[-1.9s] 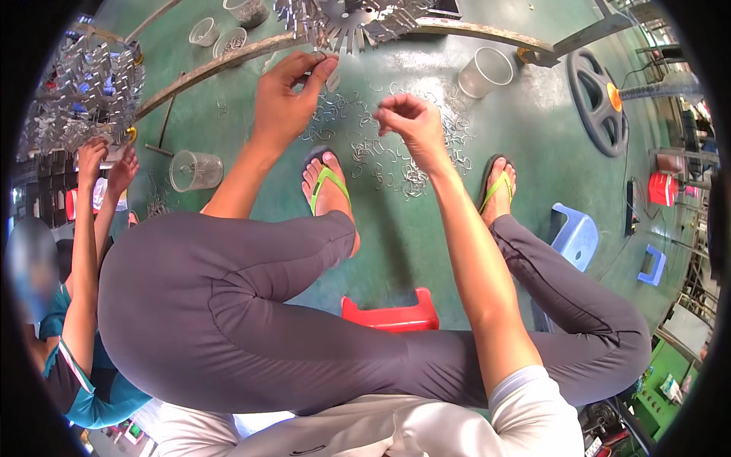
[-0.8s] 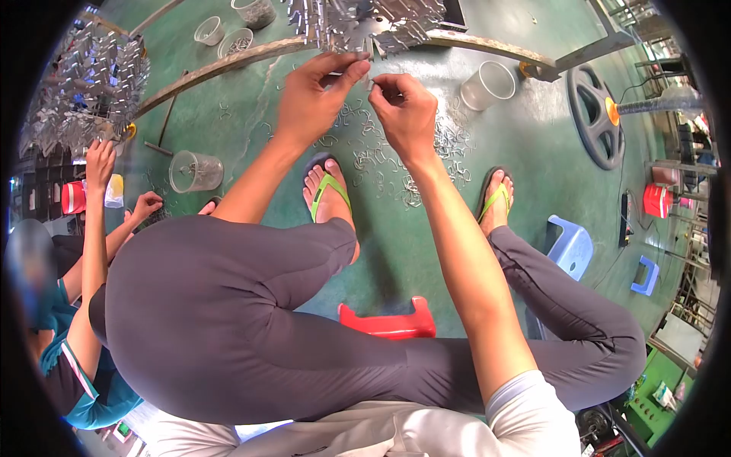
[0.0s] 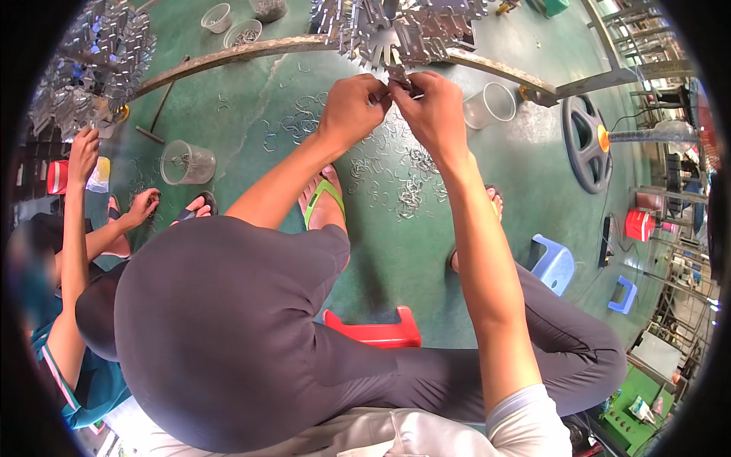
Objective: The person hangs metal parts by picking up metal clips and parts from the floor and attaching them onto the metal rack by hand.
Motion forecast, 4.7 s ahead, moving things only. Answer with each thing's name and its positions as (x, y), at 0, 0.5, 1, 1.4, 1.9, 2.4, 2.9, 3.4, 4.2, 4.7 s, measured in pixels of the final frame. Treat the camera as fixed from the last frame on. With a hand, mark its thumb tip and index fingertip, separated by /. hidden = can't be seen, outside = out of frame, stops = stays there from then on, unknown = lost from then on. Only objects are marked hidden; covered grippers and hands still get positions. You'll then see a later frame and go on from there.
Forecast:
flat stamped metal plate: (399, 75) (402, 65) (412, 66) (410, 70) (413, 68) hidden hidden hidden hidden hidden
left hand: (388, 98)/(387, 95) (376, 72)/(376, 73) (381, 61)/(384, 72) (378, 65)/(385, 75) (378, 65)/(383, 76) (366, 86)/(375, 94) (378, 55)/(372, 60) (426, 2)/outside (471, 22)/outside (463, 22)/outside
right hand: (397, 88)/(402, 84) (397, 69)/(405, 66) (407, 75)/(409, 77) (405, 77)/(407, 81) (410, 84)/(428, 84) (377, 63)/(386, 72) (381, 66)/(392, 75) (364, 45)/(364, 49) (380, 37)/(371, 36) (377, 49)/(372, 54)

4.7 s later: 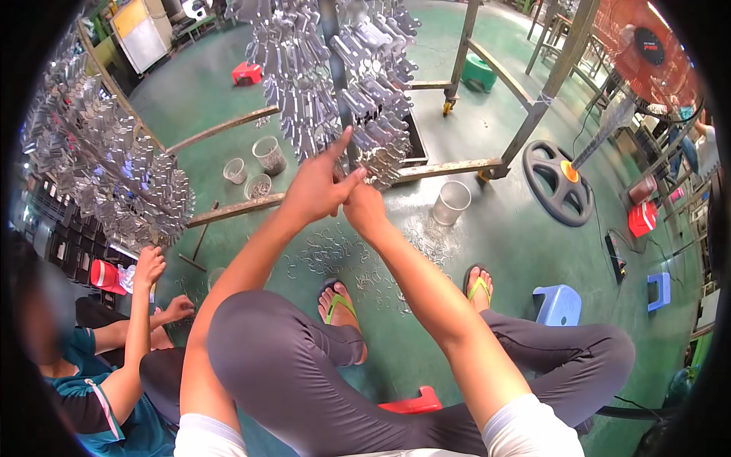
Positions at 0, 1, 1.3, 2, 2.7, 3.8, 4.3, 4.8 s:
flat stamped metal plate: hidden (355, 223) (348, 227) (346, 218) (342, 220) hidden (332, 211) (337, 208)
left hand: (364, 174)/(349, 133) (366, 233)/(362, 218) (355, 239)/(353, 225) (357, 230)/(345, 224) (353, 237)/(346, 224) unknown
right hand: (343, 194)/(341, 199) (361, 236)/(374, 236) (347, 240)/(365, 240) (636, 404)/(654, 357) unknown

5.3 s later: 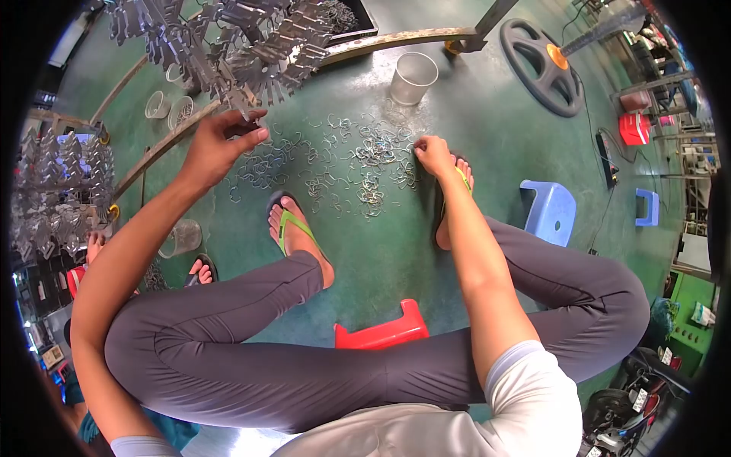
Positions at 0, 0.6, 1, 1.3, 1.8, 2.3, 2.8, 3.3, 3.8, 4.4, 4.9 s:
flat stamped metal plate: (244, 111) (238, 106) (242, 103) (245, 103) (248, 103) (255, 106) (258, 112) (256, 110) (256, 112) (256, 118) (289, 93)
small curved wire clip: hidden hidden hidden hidden hidden hidden hidden hidden (304, 122) (286, 129) (287, 122)
right hand: (415, 149)/(414, 145) (410, 150)/(409, 146) (412, 148)/(408, 146) (403, 150)/(404, 148) (402, 156)/(407, 151) (369, 175)/(368, 170) (362, 174)/(364, 170) (351, 168)/(357, 169) (309, 125)/(304, 114) (295, 132)/(297, 124) (293, 102)/(299, 87)

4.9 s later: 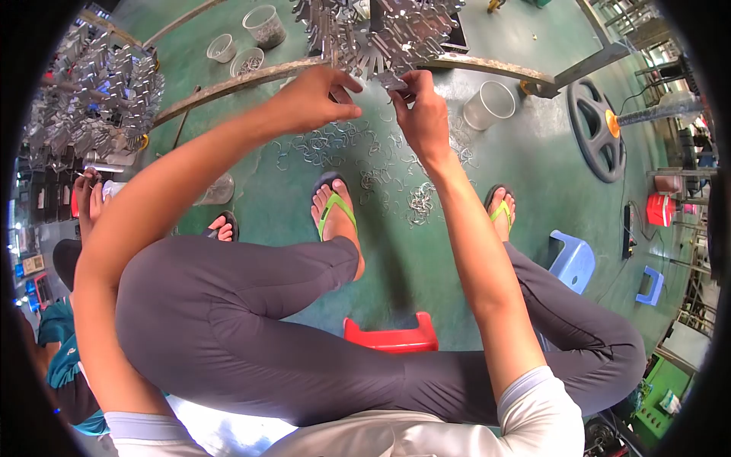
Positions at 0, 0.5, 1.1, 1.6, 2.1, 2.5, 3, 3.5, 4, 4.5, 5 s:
flat stamped metal plate: (393, 82) (386, 94) (379, 82) (393, 73) (391, 82) (391, 80) (383, 44) (397, 68) (385, 84) (377, 84) (382, 115)
left hand: (359, 115)/(357, 92) (379, 114)/(378, 108) (369, 106)/(371, 98) (368, 77)/(373, 80) (372, 84)/(377, 86) (373, 87)/(380, 91) (368, 85)/(372, 89) (369, 86)/(374, 90) (370, 90)/(371, 93) (364, 90)/(367, 92) (365, 108)/(372, 118)
right hand: (393, 93)/(405, 81) (387, 104)/(393, 93) (372, 89)/(383, 93) (386, 79)/(395, 81) (383, 87)/(389, 84) (385, 89)/(396, 86) (389, 59)/(398, 53) (394, 73)/(409, 74) (382, 90)/(390, 97) (377, 94)/(381, 94) (383, 125)/(391, 120)

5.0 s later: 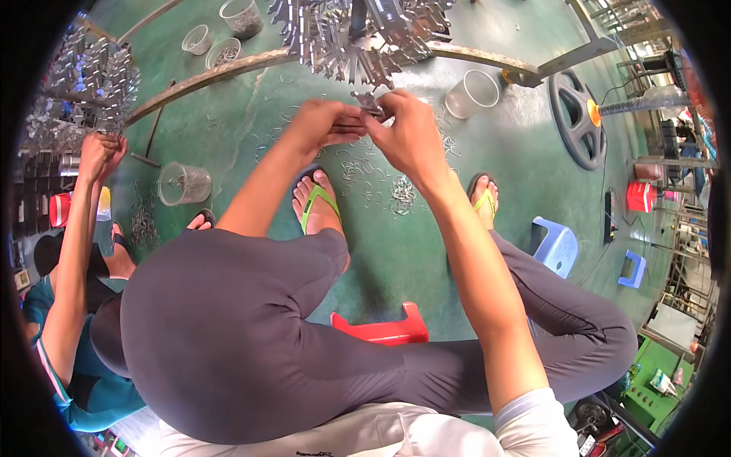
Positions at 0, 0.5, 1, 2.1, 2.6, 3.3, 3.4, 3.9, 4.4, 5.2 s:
flat stamped metal plate: (369, 104) (359, 81) (355, 89) (336, 91) (335, 91) (336, 96) (337, 97) (342, 106) stops
left hand: (351, 97)/(357, 107) (366, 119)/(357, 94) (362, 119)/(355, 90) (347, 115)/(338, 87) (347, 114)/(338, 88) (349, 118)/(340, 91) (350, 118)/(341, 91) (353, 118)/(344, 90) (346, 113)/(344, 90) (348, 111)/(342, 86)
right hand: (370, 114)/(378, 108) (367, 127)/(365, 122) (372, 121)/(369, 118) (372, 150)/(369, 145) (390, 153)/(391, 148) (392, 141)/(399, 144) (396, 142)/(401, 142) (366, 154)/(370, 154) (367, 129)/(375, 116) (359, 120)/(359, 116)

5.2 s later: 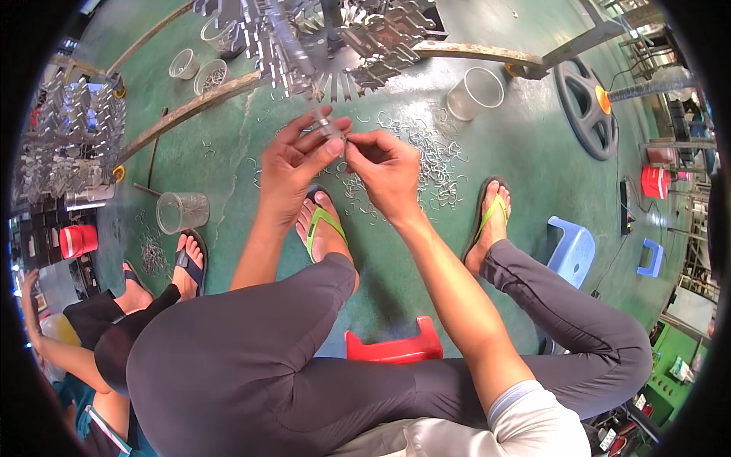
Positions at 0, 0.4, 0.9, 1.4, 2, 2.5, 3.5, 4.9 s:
flat stamped metal plate: (330, 129) (359, 90) (366, 77) (366, 68) (371, 73) (368, 74) hidden hidden
left hand: (332, 141)/(325, 109) (348, 109)/(348, 101) (360, 99)/(355, 92) (336, 77)/(343, 78) (349, 83)/(358, 82) (350, 84)/(357, 86) (310, 109)/(318, 100) (353, 69)/(337, 59)
right hand: (349, 145)/(349, 140) (359, 101)/(362, 95) (359, 85)/(370, 85) (361, 77)/(370, 78) (363, 83)/(370, 86) (359, 84)/(366, 86) (345, 71)/(364, 80) outside

